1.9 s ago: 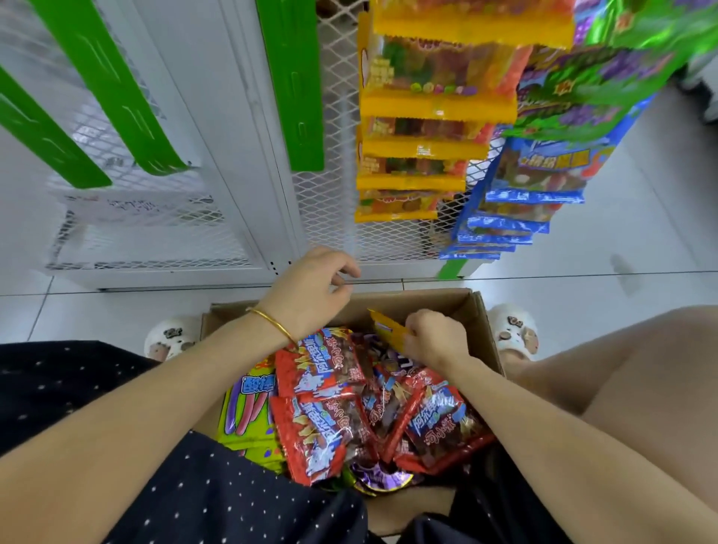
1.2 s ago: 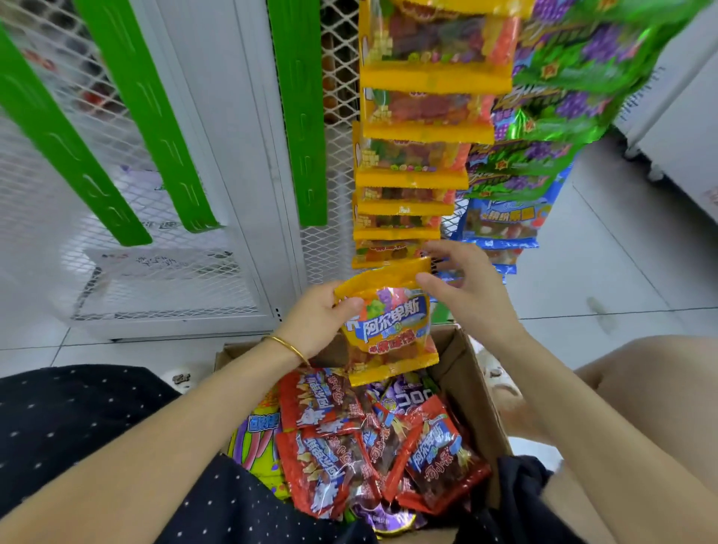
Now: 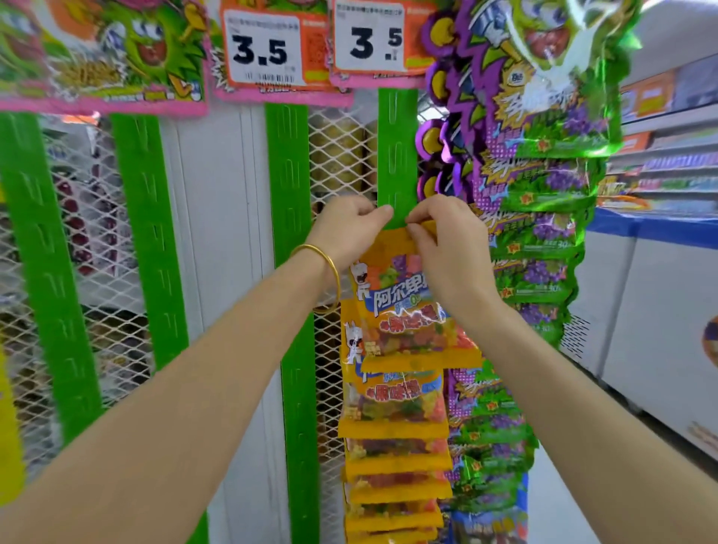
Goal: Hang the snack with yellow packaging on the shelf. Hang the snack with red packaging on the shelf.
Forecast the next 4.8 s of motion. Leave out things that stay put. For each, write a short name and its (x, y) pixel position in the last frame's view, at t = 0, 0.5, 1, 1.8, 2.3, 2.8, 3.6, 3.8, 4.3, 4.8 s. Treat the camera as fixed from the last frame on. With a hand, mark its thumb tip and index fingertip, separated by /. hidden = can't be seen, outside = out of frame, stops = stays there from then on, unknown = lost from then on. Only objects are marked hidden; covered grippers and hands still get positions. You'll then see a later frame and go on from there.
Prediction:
yellow gummy candy packet: (411, 301) (399, 324) (391, 333) hidden hidden hidden hidden hidden hidden hidden
left hand: (392, 202)/(380, 227) (387, 213)/(375, 245) (360, 343)/(353, 297) outside outside outside (295, 505)/(293, 490) (299, 507)/(297, 489) (298, 526)/(286, 541) (287, 543)/outside
right hand: (418, 219)/(411, 217) (413, 251)/(410, 250) (409, 333)/(403, 318) outside outside outside outside outside outside outside

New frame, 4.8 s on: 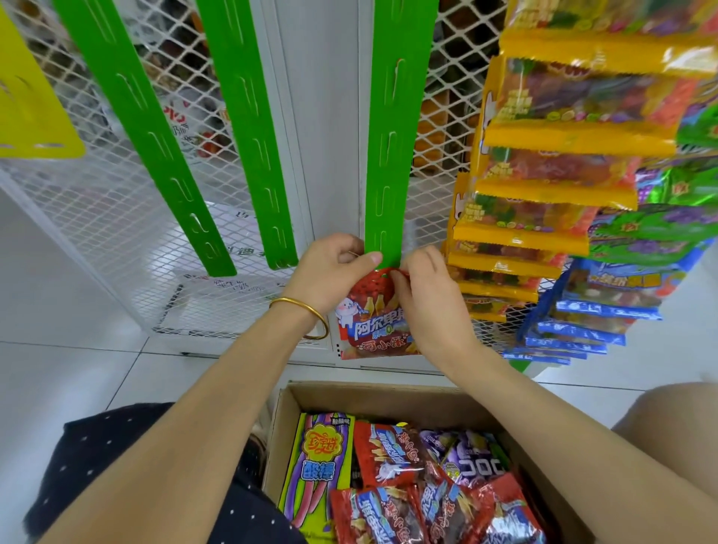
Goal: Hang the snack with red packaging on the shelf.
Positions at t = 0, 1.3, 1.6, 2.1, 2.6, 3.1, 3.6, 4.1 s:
red cola candy packet: (374, 315) (390, 278) stops
red cola candy packet: (389, 453) (380, 449) (377, 446) (377, 401) (393, 388) (410, 318) (400, 298) (393, 307)
left hand: (381, 252)/(372, 264) (313, 315)/(300, 281) (314, 340)/(308, 315) (389, 392)/(387, 397) (398, 368)/(393, 366) (391, 208)/(382, 194) (400, 214)/(372, 246) (403, 215)/(382, 255)
right hand: (396, 264)/(403, 271) (360, 492)/(375, 460) (374, 454)/(376, 449) (375, 419)/(381, 429) (404, 357)/(393, 329) (418, 288)/(414, 286) (423, 243)/(423, 246) (414, 249)/(425, 256)

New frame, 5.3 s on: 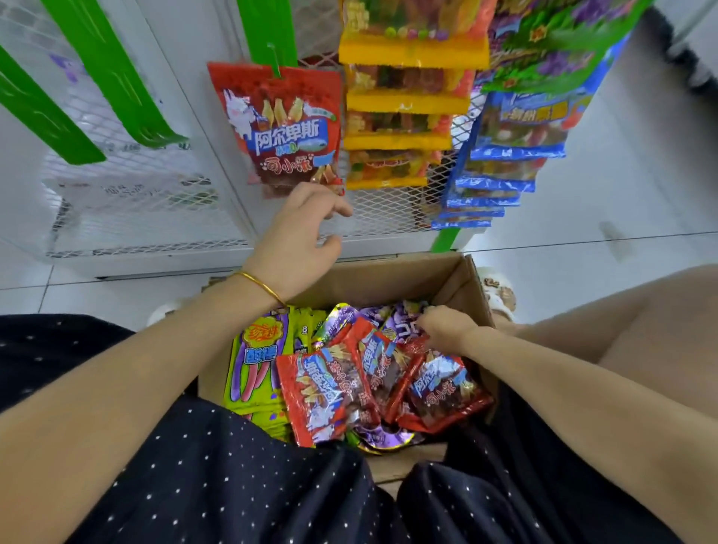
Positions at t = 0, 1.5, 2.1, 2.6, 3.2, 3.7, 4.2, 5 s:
red cola candy packet: (441, 389) (243, 56) (222, 71) (244, 84) (270, 122) stops
red cola candy packet: (381, 361) (381, 361) (381, 361) (381, 361) (381, 361) (383, 350) (359, 260) (272, 54)
left hand: (336, 232)/(351, 208) outside outside (221, 28)/outside (310, 239)/(330, 211) (324, 240)/(342, 226) (338, 236)/(334, 231) outside
right hand: (425, 335)/(425, 330) outside/(283, 2) outside (291, 52)/(293, 3) (389, 325)/(388, 317) (391, 339)/(401, 341) (384, 262)/(384, 254) outside

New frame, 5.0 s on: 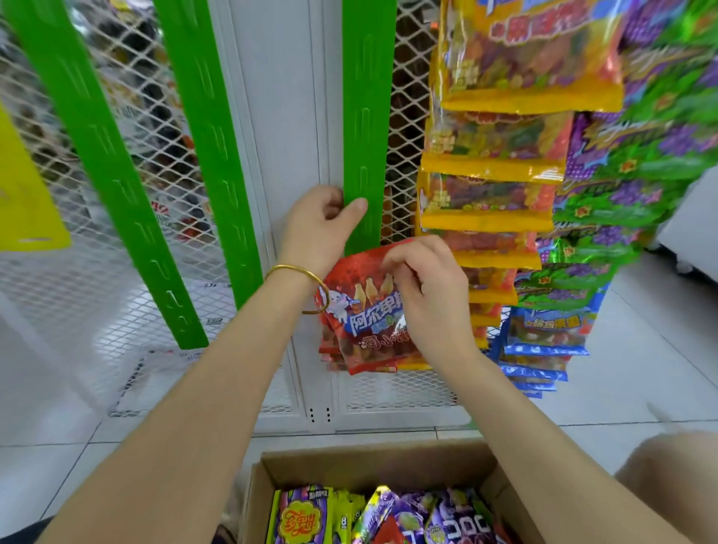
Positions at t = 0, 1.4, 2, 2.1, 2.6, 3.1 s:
red cola candy packet: (374, 308) (355, 295) (363, 285) stops
red cola candy packet: outside outside outside outside outside (379, 534)
left hand: (364, 197)/(354, 210) (347, 220)/(353, 221) (324, 356)/(342, 318) (332, 380)/(352, 347) (342, 422)/(358, 407) (357, 439)/(353, 420)
right hand: (398, 263)/(384, 260) (383, 259)/(377, 237) (433, 398)/(423, 369) (433, 424)/(421, 401) outside (390, 499)/(401, 495)

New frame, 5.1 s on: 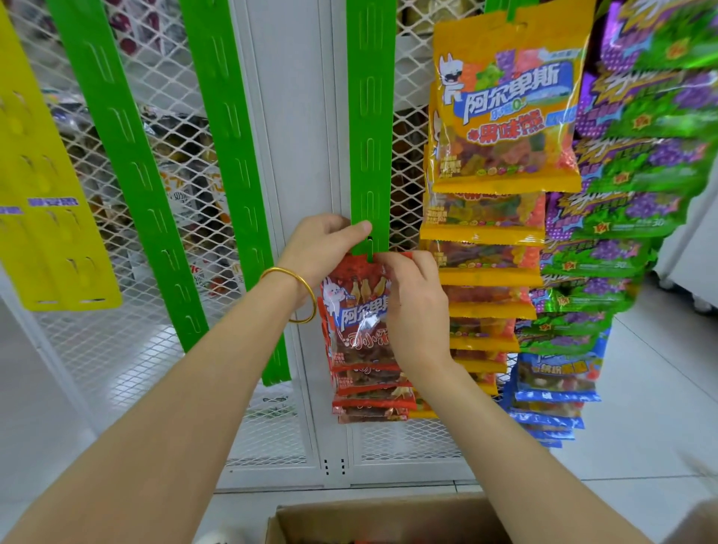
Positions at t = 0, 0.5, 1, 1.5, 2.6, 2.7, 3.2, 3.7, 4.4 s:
red cola candy packet: (366, 311) (367, 307) (371, 296) (371, 296) (371, 296) (371, 296) (378, 291) (381, 293) hidden
red cola candy packet: hidden hidden outside outside (412, 427) (410, 421) (396, 386) (391, 382) (380, 261)
left hand: (373, 221)/(364, 243) (330, 335)/(335, 285) (398, 504)/(419, 486) (419, 504)/(436, 492) (360, 358)/(332, 338) (363, 340)/(323, 321) (349, 301)/(335, 285) (343, 268)/(339, 284) (380, 158)/(364, 178)
right hand: (390, 273)/(378, 250) (420, 373)/(410, 338) (480, 534)/(463, 513) outside (414, 390)/(415, 398) (411, 383)/(411, 389) (411, 352)/(413, 350) (406, 346)/(407, 342) (387, 201)/(383, 208)

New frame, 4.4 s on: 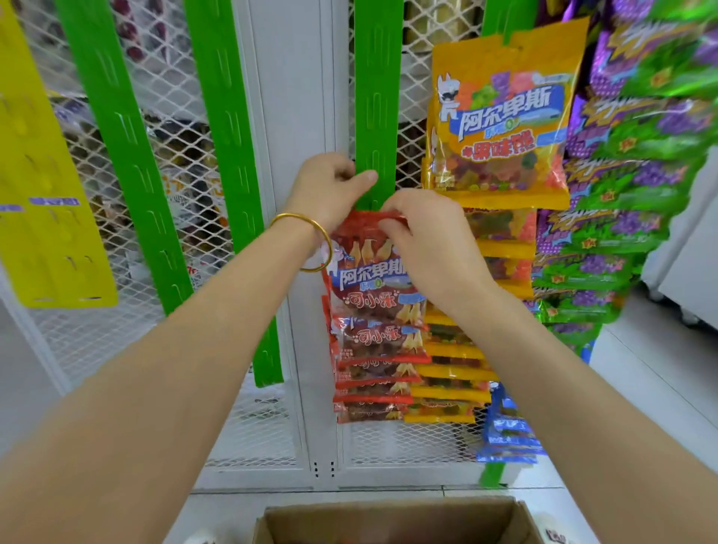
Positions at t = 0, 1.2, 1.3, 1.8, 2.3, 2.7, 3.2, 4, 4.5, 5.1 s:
red cola candy packet: (374, 269) (348, 249) (348, 252) (346, 274) (346, 275) (365, 269) stops
left hand: (376, 170)/(361, 188) (363, 167)/(346, 190) (362, 167)/(348, 191) (350, 187)/(343, 197) (340, 193)/(337, 186) (325, 296)/(293, 268) (321, 307)/(307, 279) (326, 371)/(308, 345) (338, 398)/(341, 352) outside/(393, 507)
right hand: (382, 213)/(378, 219) (378, 186)/(380, 178) (378, 189)/(380, 180) (378, 228)/(376, 219) (390, 257)/(380, 228) (401, 359)/(407, 323) (389, 364)/(410, 318) (415, 413)/(417, 360) (402, 407)/(405, 363) outside/(470, 534)

